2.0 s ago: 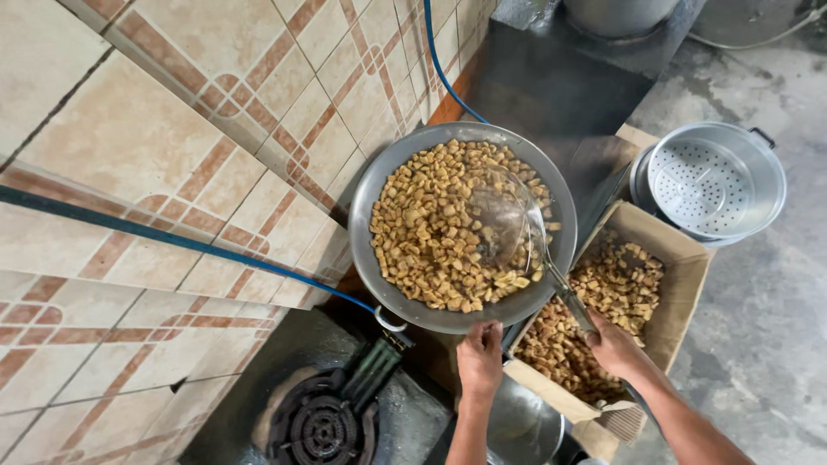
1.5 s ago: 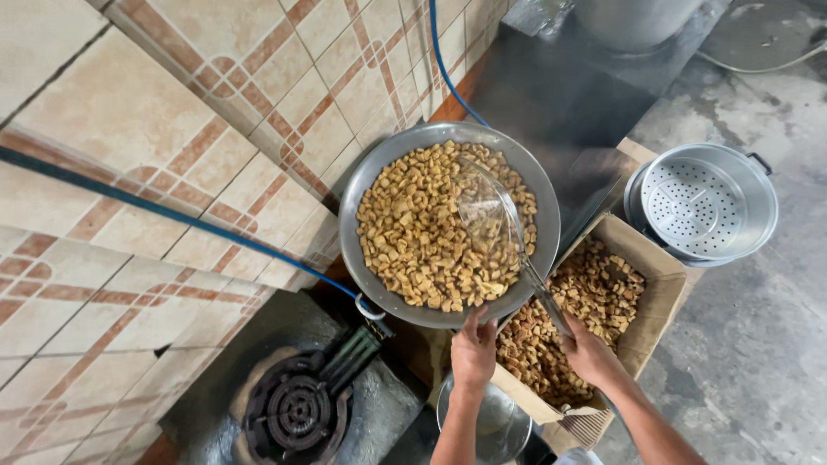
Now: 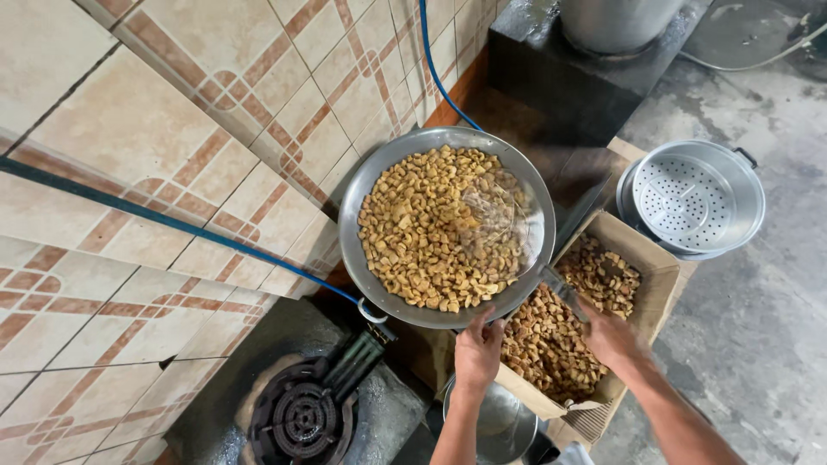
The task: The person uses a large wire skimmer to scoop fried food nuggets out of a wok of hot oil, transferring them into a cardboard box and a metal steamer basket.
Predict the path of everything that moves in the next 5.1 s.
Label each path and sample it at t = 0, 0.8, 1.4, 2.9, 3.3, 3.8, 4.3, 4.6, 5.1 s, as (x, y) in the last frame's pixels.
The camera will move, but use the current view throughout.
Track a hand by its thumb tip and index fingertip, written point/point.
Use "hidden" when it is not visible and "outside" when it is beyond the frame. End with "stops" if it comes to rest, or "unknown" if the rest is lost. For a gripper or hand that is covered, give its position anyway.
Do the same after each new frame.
large wire skimmer: (514, 240) (502, 229) (463, 210) (432, 265) (463, 273) (486, 275) (510, 276) (521, 248) (500, 225)
left hand: (498, 321)/(493, 308) (496, 309)/(487, 297) (451, 320)/(446, 306) (446, 316)/(436, 302) (467, 321)/(457, 307) (497, 326)/(486, 310) (516, 329)/(505, 312) (511, 326)/(502, 306) (483, 328)/(476, 310)
right hand: (590, 328)/(579, 293) (542, 294)/(542, 279) (505, 266)/(506, 250) (502, 320)/(491, 300) (541, 331)/(530, 306) (565, 333)/(556, 313) (582, 348)/(574, 325) (572, 330)/(570, 307) (531, 294)/(534, 277)

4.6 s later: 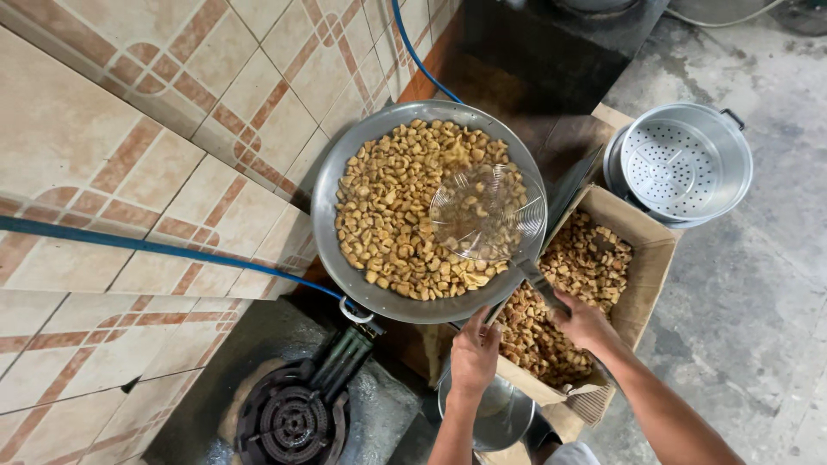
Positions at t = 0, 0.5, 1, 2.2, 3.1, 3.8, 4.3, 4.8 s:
large wire skimmer: (504, 235) (480, 212) (455, 202) (397, 234) (458, 256) (505, 232) (482, 200) (449, 185)
left hand: (497, 327)/(487, 304) (468, 328)/(460, 308) (446, 314)/(438, 293) (432, 323)/(420, 301) (483, 331)/(466, 307) (501, 326)/(486, 301) (482, 330)/(468, 306) (454, 327)/(444, 305)
right hand: (560, 319)/(557, 295) (516, 285)/(519, 266) (494, 274)/(496, 255) (457, 288)/(455, 270) (541, 299)/(528, 282) (594, 303)/(588, 280) (521, 277)/(521, 258) (485, 256)/(487, 237)

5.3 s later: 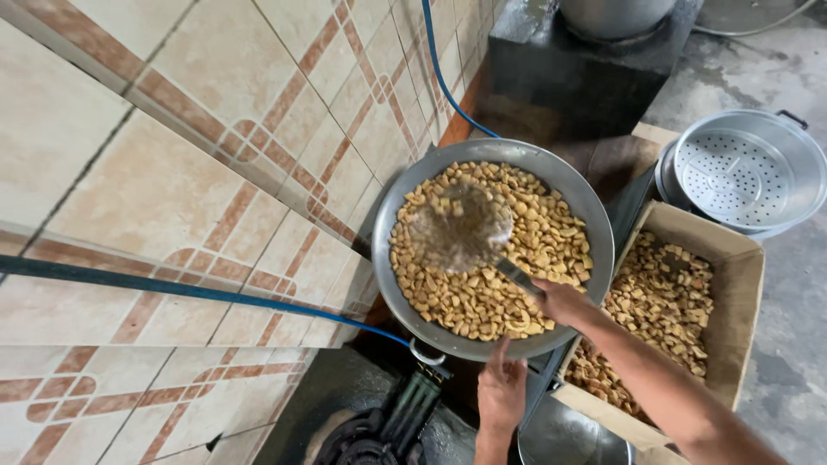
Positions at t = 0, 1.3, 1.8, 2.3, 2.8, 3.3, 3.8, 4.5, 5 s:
large wire skimmer: (479, 244) (515, 292) (543, 288) (534, 297) (543, 264) (567, 215) (564, 242) (513, 273) (543, 255)
left hand: (522, 362)/(505, 339) (561, 367)/(540, 345) (588, 357)/(564, 334) (586, 353)/(563, 332) (584, 359)/(567, 338) (605, 368)/(587, 343) (596, 366)/(574, 344) (566, 404)/(543, 376) (586, 386)/(562, 364)
right hand: (539, 300)/(532, 282) (600, 330)/(588, 311) (637, 325)/(619, 305) (609, 382)/(619, 383) (618, 360)/(620, 353) (654, 308)/(654, 299) (601, 336)/(600, 329) (594, 374)/(598, 376) (618, 320)/(623, 317)

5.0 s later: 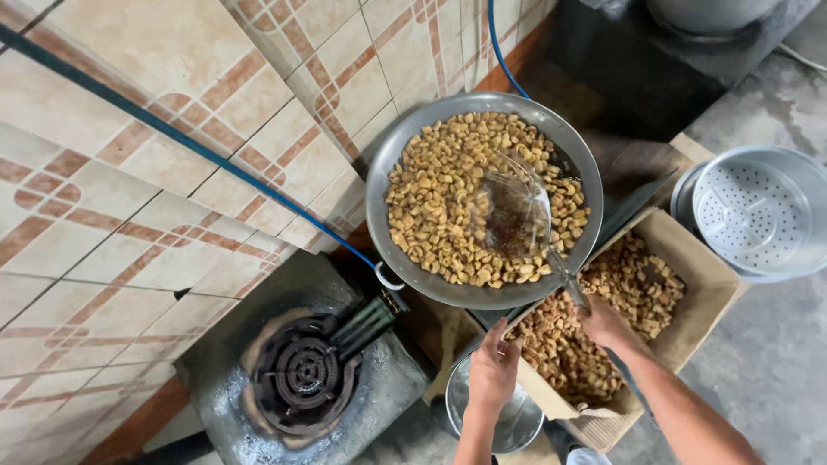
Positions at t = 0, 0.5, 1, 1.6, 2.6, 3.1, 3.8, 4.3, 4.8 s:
large wire skimmer: (530, 230) (572, 156) (540, 220) (547, 208) (528, 180) (540, 198) (509, 133) (499, 137) (537, 158)
left hand: (517, 346)/(504, 323) (568, 333)/(551, 311) (574, 345)/(554, 323) (598, 337)/(576, 318) (640, 283)/(615, 270) (637, 280)/(612, 268) (648, 205)/(619, 207) (644, 194)/(617, 198) (659, 214)/(627, 214)
right hand: (577, 309)/(584, 309) (614, 241)/(624, 235) (615, 303)/(618, 300) (613, 269)/(616, 270) (611, 207)/(611, 198) (656, 220)/(660, 219) (607, 115)/(607, 109) (571, 125)/(562, 121) (651, 129)/(651, 123)

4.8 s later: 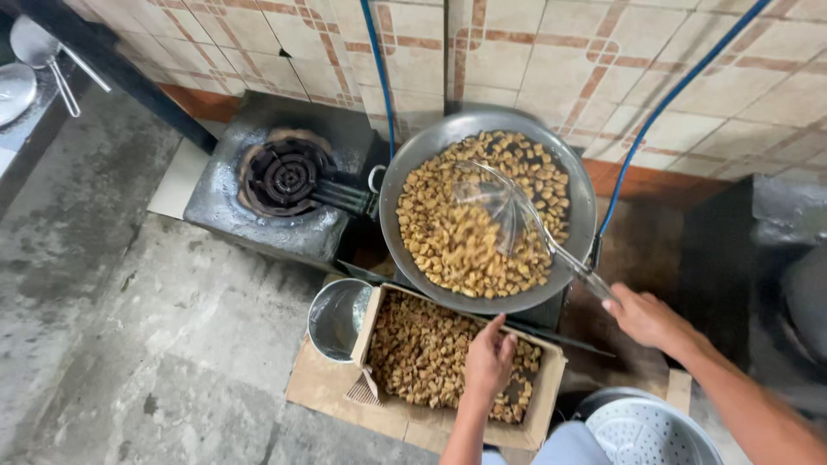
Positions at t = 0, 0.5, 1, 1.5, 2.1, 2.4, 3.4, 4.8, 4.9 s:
large wire skimmer: (521, 223) (511, 222) (515, 115) (512, 176) (533, 219) (514, 178) (527, 189) (584, 219) (570, 236)
left hand: (512, 336)/(502, 314) (526, 329)/(511, 310) (564, 303)/(546, 286) (550, 313)/(532, 298) (550, 314)/(532, 297) (556, 301)/(537, 288) (559, 288)/(539, 273) (601, 372)/(580, 350) (590, 384)/(564, 355)
right hand: (606, 302)/(616, 303) (576, 274)/(580, 274) (615, 149)/(612, 143) (610, 199)/(608, 195) (622, 258)/(624, 261) (601, 203)/(598, 196) (656, 191)/(645, 177) (583, 322)/(593, 317) (555, 329)/(567, 326)

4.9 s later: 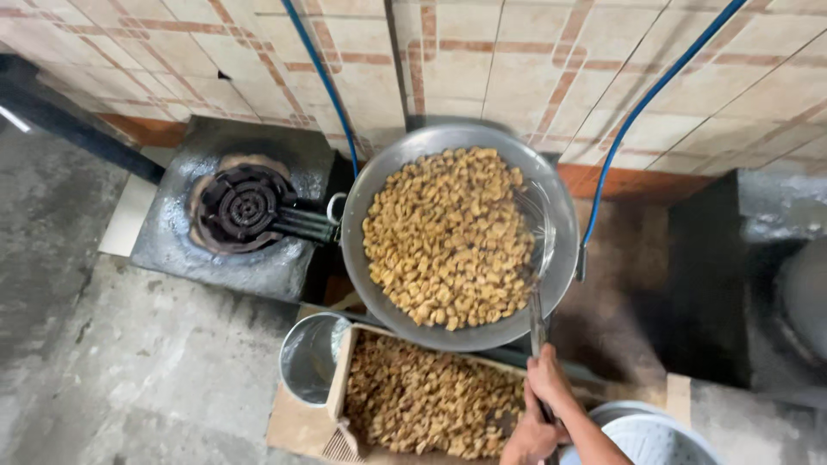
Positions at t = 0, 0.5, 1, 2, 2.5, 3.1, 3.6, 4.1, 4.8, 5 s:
large wire skimmer: (539, 254) (480, 252) (475, 263) (500, 296) (442, 260) (465, 285) (500, 306) (420, 295) (423, 280) (429, 289)
left hand: (568, 416)/(540, 383) (507, 445)/(474, 394) (502, 417)/(479, 385) (435, 446)/(441, 403) (371, 444)/(374, 402) (404, 452)/(400, 403) (390, 462)/(404, 429) (245, 369)/(286, 335) (279, 376)/(311, 342) (280, 397)/(312, 358)
right hand: (531, 354)/(542, 349) (477, 364)/(479, 366) (478, 358)/(480, 362) (440, 386)/(451, 378) (380, 376)/(386, 377) (405, 387)/(411, 388) (408, 395)/(433, 394) (318, 338)/(324, 338) (331, 336)/(338, 337) (327, 346)/(339, 346)

